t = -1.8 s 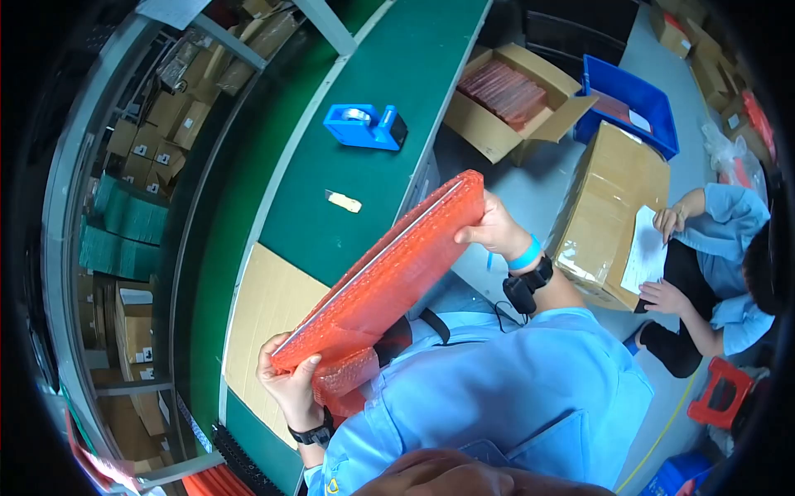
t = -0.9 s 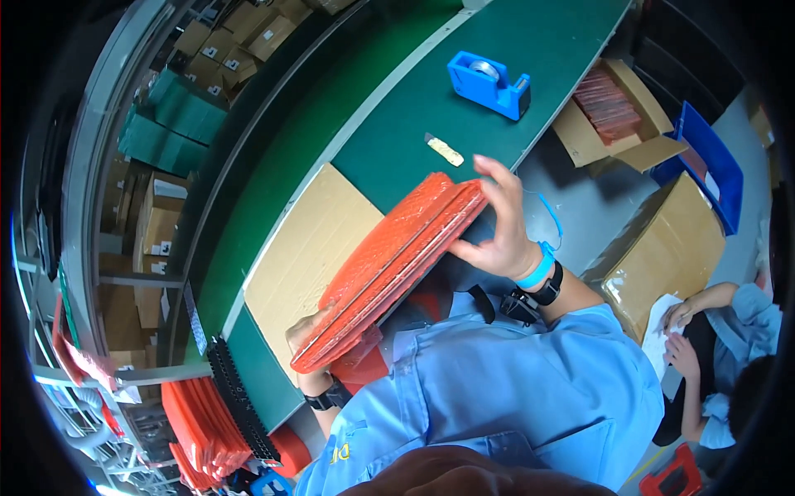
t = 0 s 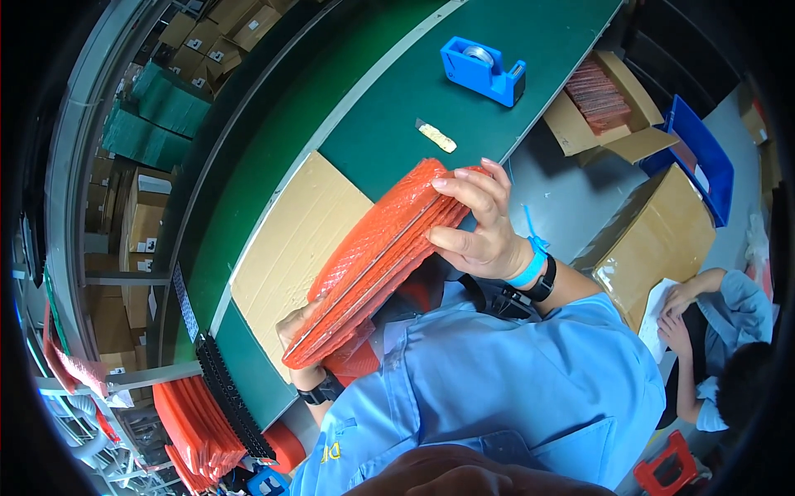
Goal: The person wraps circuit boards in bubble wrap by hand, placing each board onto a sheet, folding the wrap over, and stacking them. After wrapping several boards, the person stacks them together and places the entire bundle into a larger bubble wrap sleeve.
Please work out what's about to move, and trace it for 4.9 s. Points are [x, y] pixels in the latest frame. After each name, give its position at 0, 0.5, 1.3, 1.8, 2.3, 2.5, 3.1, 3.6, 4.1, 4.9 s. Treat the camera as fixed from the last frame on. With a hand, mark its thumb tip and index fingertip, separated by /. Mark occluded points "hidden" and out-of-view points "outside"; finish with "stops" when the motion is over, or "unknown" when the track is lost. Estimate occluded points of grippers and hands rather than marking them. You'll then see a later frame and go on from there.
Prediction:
bundle of boards in red bubble wrap: [379, 263] [373, 235] outside [187, 434] stops
long red bubble wrap strip: [353, 353] [334, 382] [269, 470] [259, 453] [268, 462] [251, 484] [206, 367] [227, 271] [311, 313] [293, 280]
white keyboard circuit board: [185, 301] [185, 301] [185, 301] [185, 301] [185, 301] [185, 301] [185, 301] [185, 301] [185, 301] [212, 213]
left hand: [326, 313]/[320, 296] [310, 331]/[290, 302] outside [207, 486]/[205, 476] [215, 485]/[225, 477] outside/[214, 493] [346, 406]/[291, 398] [338, 382]/[311, 388] [341, 416]/[346, 415] [225, 234]/[203, 247]
right hand: [428, 240]/[431, 236] [394, 189]/[397, 90] [341, 226]/[347, 229] [362, 194]/[370, 197] [350, 224]/[355, 225] [337, 288]/[335, 285] [151, 331]/[160, 336] [160, 191]/[159, 170] [299, 276]/[252, 246] [297, 319]/[272, 291]

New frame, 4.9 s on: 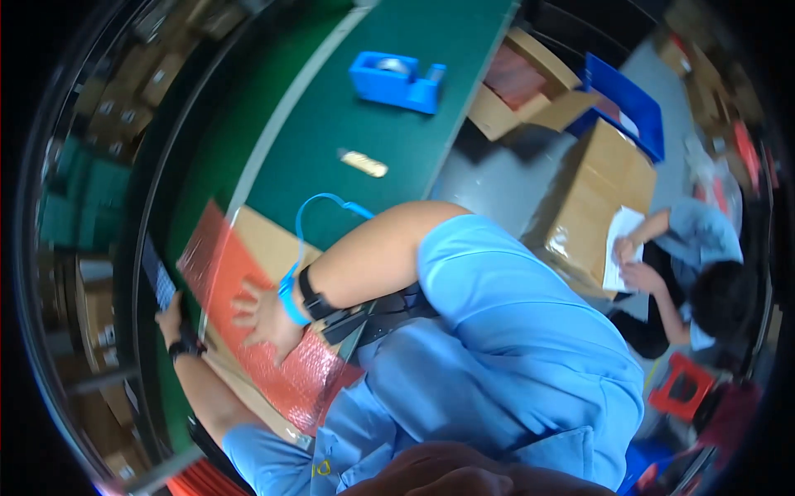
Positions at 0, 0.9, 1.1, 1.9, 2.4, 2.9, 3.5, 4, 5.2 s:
long red bubble wrap strip: [261, 322] [283, 354] [283, 354] [296, 363] [319, 396] [322, 401] outside [302, 419] [295, 390]
white keyboard circuit board: [158, 273] [206, 352] [195, 311] [205, 291] [215, 351] [212, 362] outside [182, 221] [173, 250]
left hand: [177, 292]/[158, 311] [208, 453]/[185, 378] [162, 363]/[157, 348] [182, 325]/[190, 309] [183, 366]/[194, 333] [199, 373]/[185, 345] [294, 433]/[253, 395] [361, 399]/[358, 398] [381, 470]/[380, 467]
right hand: [276, 363]/[242, 340] [179, 283]/[195, 306] [183, 298]/[188, 303] [224, 282]/[231, 290] [250, 331]/[261, 336] [250, 337]/[263, 342] [270, 408]/[170, 430] unknown

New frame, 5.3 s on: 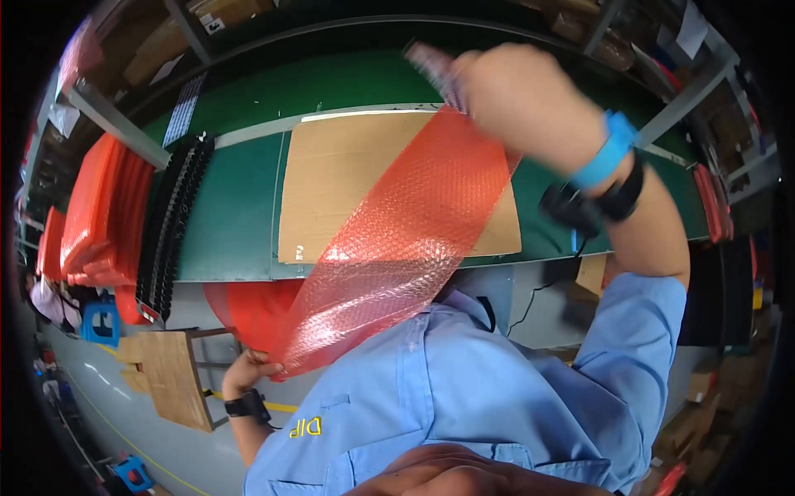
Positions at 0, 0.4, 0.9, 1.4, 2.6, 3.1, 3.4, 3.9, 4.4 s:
long red bubble wrap strip: [400, 236] [394, 240] [392, 225] [409, 202] [425, 181] [424, 187] [438, 236] [422, 228] [411, 248]
white keyboard circuit board: [437, 74] [431, 165] [418, 160] [424, 156] [432, 144] [429, 149] [423, 166] [413, 196] hidden
white keyboard circuit board: [185, 108] [185, 108] [185, 108] [185, 108] [260, 61] [438, 67] [489, 132] [442, 132] [423, 181]
left hand: [278, 368]/[279, 364] [309, 384]/[313, 376] [279, 338]/[274, 334] [325, 131]/[327, 118] [259, 95]/[219, 96] [331, 135]/[360, 139] [414, 228]/[385, 173] [345, 175]/[343, 166] [374, 207]/[354, 173]
right hand: [470, 96]/[474, 77] [393, 235]/[404, 209] [390, 243]/[402, 217] [392, 222]/[394, 210] [390, 233]/[384, 218] [393, 233]/[376, 216] [421, 229]/[399, 215] [487, 113]/[464, 88] [465, 146]/[436, 126]

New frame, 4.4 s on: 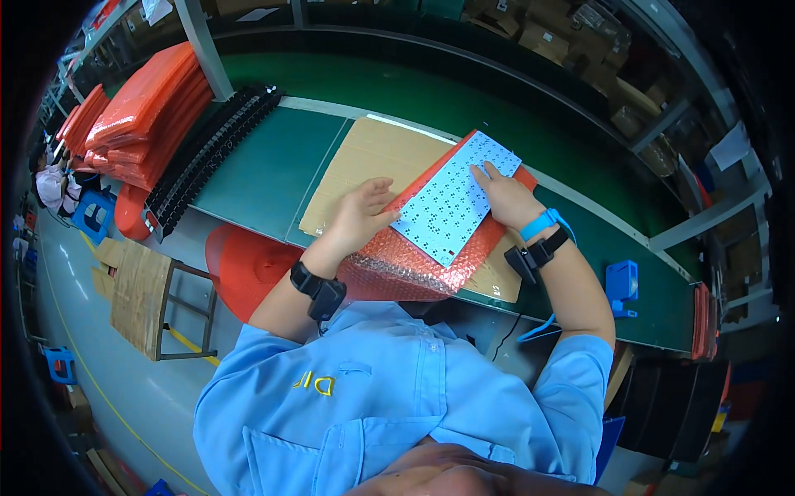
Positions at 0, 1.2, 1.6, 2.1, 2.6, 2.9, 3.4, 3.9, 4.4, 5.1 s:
long red bubble wrap strip: [416, 263] [431, 266] [426, 270] [412, 263] [407, 220] [408, 238] [390, 269] [375, 283] [324, 290] [387, 165]
white keyboard circuit board: hidden hidden hidden hidden hidden hidden [468, 189] [456, 193] [445, 213] hidden
white keyboard circuit board: [456, 198] [434, 187] [434, 183] [375, 208] [603, 146] [625, 139] hidden hidden hidden hidden
left hand: [397, 215]/[389, 180] [390, 228]/[387, 213] [390, 225]/[388, 205] [381, 269]/[381, 249] [263, 276]/[262, 271] [223, 287]/[232, 284] [264, 348]/[268, 342] [263, 355]/[266, 349] [202, 342]/[202, 333] [191, 291]/[220, 252]
right hand: [492, 192]/[474, 166] [488, 153]/[501, 144] [500, 151]/[507, 142] [681, 198]/[674, 141] [707, 141]/[700, 103] [681, 131]/[679, 102] [407, 224]/[425, 202] [411, 219]/[419, 192] [439, 219]/[425, 185] [610, 103]/[598, 82]

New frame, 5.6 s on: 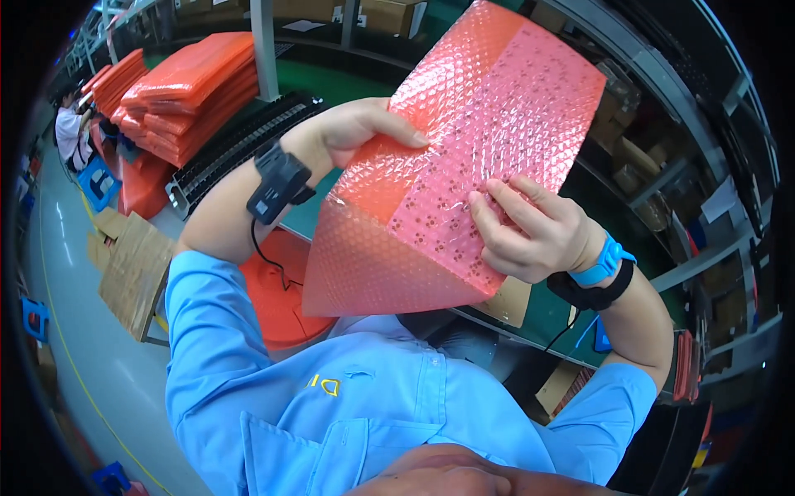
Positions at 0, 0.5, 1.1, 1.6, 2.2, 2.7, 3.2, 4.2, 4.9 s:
long red bubble wrap strip: [453, 174] [434, 149] [517, 154] [514, 193] [466, 241] [396, 245] [477, 222] [443, 258] [455, 247]
white keyboard circuit board: [503, 161] [471, 134] [524, 132] [511, 149] [525, 161] [534, 169] [495, 196] [465, 241] [467, 223]
left hand: [429, 126]/[451, 128] [427, 160]/[442, 130] [451, 185]/[449, 174] [443, 156]/[449, 122] [338, 258]/[341, 250] [222, 285]/[209, 274] [422, 242]/[425, 210] [368, 264]/[367, 251] [402, 237]/[377, 238]
right hand: [494, 236]/[506, 229] [478, 221]/[479, 209] [505, 175]/[465, 158] [562, 153]/[550, 143] [707, 182]/[693, 163] [547, 186]/[541, 175] [503, 221]/[512, 199] [488, 260]/[496, 248] [512, 195]/[520, 188]

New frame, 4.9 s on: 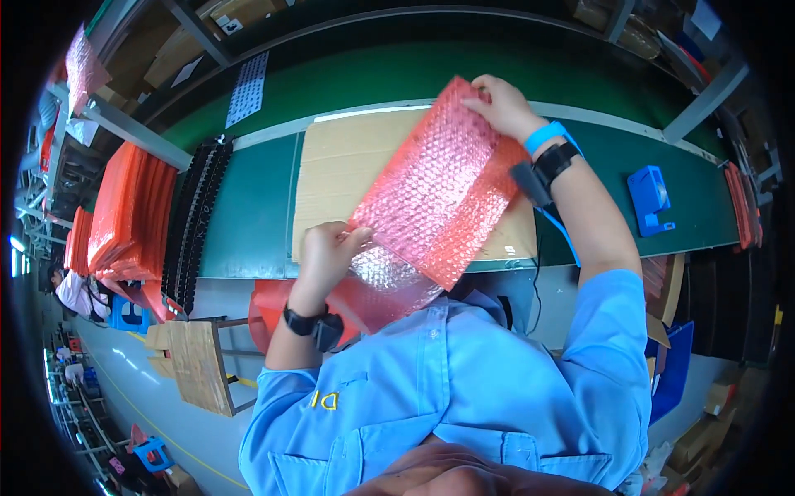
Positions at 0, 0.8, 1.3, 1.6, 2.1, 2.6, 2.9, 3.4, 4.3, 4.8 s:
long red bubble wrap strip: [435, 198] [436, 194] [436, 187] [434, 190] [445, 233] [445, 233] [445, 233] [454, 231] [454, 240] [416, 248]
white keyboard circuit board: [247, 88] [247, 88] [285, 53] [355, 36] [393, 138] [412, 180] [421, 181] [421, 179] [423, 175] [433, 232]
left hand: [365, 231]/[344, 245] [271, 120]/[247, 117] [284, 86]/[248, 87] [256, 95]/[305, 93] [238, 227]/[341, 182] [336, 194]/[353, 182] [370, 224]/[354, 191] [369, 234]/[356, 214] [372, 254]/[356, 242] [309, 275]/[298, 273]
right hand: [465, 106]/[472, 92] [400, 267]/[373, 232] [383, 276]/[363, 232] [378, 273]/[364, 220] [469, 92]/[434, 79] [458, 166]/[428, 148] [468, 186]/[445, 163] [472, 115]/[476, 106] [523, 81]/[511, 60] [511, 202]/[511, 180]

